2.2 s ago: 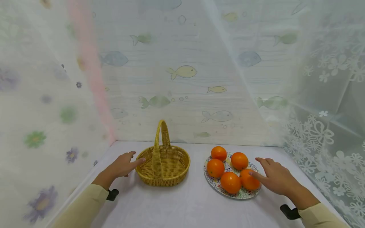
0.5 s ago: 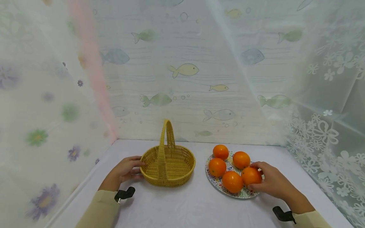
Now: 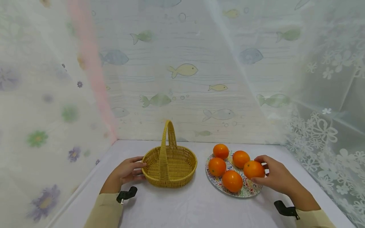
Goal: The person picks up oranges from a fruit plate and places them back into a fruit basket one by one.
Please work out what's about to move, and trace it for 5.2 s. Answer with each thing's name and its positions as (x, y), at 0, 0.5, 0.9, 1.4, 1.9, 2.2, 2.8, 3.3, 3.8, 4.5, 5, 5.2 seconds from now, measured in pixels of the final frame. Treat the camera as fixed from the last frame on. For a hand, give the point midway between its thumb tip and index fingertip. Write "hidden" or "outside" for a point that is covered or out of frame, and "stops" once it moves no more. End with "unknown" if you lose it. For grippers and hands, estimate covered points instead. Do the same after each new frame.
orange: (254, 171) (241, 158) (225, 150) (213, 150) (197, 154) (192, 158) (187, 162) (187, 163) (186, 164) (184, 168) stops
right hand: (249, 170) (238, 156) (222, 149) (210, 149) (196, 153) (191, 157) (186, 161) (186, 161) (185, 163) stops

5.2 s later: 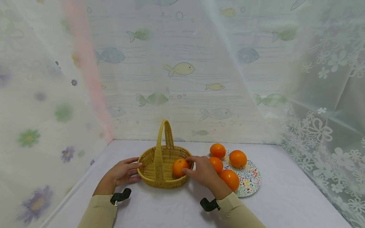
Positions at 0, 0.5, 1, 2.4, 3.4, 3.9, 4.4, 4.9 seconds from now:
right hand: (183, 165) (185, 161) (191, 158) (207, 157) (207, 163) (207, 164) (207, 161) (207, 159)

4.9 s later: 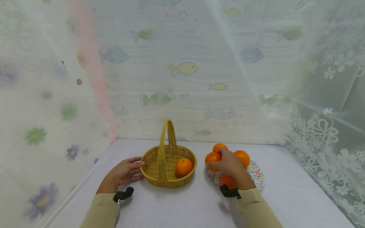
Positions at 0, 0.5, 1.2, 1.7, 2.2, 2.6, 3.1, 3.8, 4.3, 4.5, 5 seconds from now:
orange: (184, 167) (184, 167) (184, 167) (184, 167) (184, 167) (184, 167) (184, 167) (184, 167) (177, 169) stops
orange: (214, 161) (213, 158) (213, 155) (210, 155) (206, 155) (202, 155) (199, 155) (192, 158) (183, 158) (179, 157) (171, 159)
right hand: (210, 159) (210, 151) (207, 152) (205, 152) (203, 152) (200, 153) (197, 154) (190, 156) (181, 157) (176, 156) (168, 159)

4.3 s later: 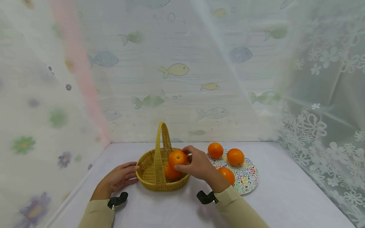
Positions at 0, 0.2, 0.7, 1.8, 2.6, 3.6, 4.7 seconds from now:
orange: (173, 171) (172, 171) (170, 171) (165, 159) (154, 164) stops
orange: (178, 160) (174, 160) (166, 161) (173, 162) (170, 171) stops
right hand: (176, 159) (171, 158) (163, 161) (172, 162) (169, 171) (177, 161) (216, 146)

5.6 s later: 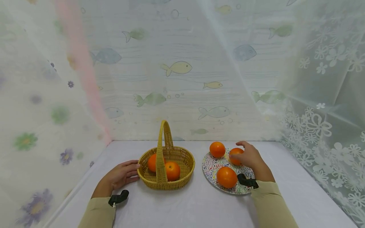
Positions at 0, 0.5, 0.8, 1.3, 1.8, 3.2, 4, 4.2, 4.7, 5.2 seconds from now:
orange: (237, 156) (236, 156) (236, 155) (236, 154) (237, 156) (237, 142) (225, 140) (222, 140) (212, 143) (202, 146)
right hand: (231, 150) (230, 153) (230, 153) (230, 154) (231, 154) (234, 138) (223, 135) (219, 136) (209, 139) (200, 144)

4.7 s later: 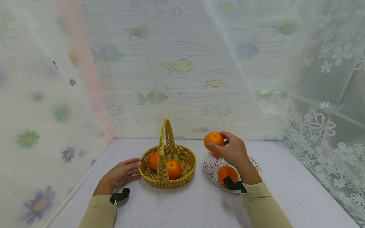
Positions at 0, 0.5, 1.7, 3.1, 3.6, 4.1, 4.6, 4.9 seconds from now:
orange: (173, 169) (173, 169) (173, 169) (173, 169) (167, 170) (164, 171) stops
orange: (214, 142) (204, 145) (192, 154) (186, 160) (184, 163) (183, 166) stops
right hand: (211, 138) (202, 143) (190, 153) (185, 159) (183, 162) (182, 164) stops

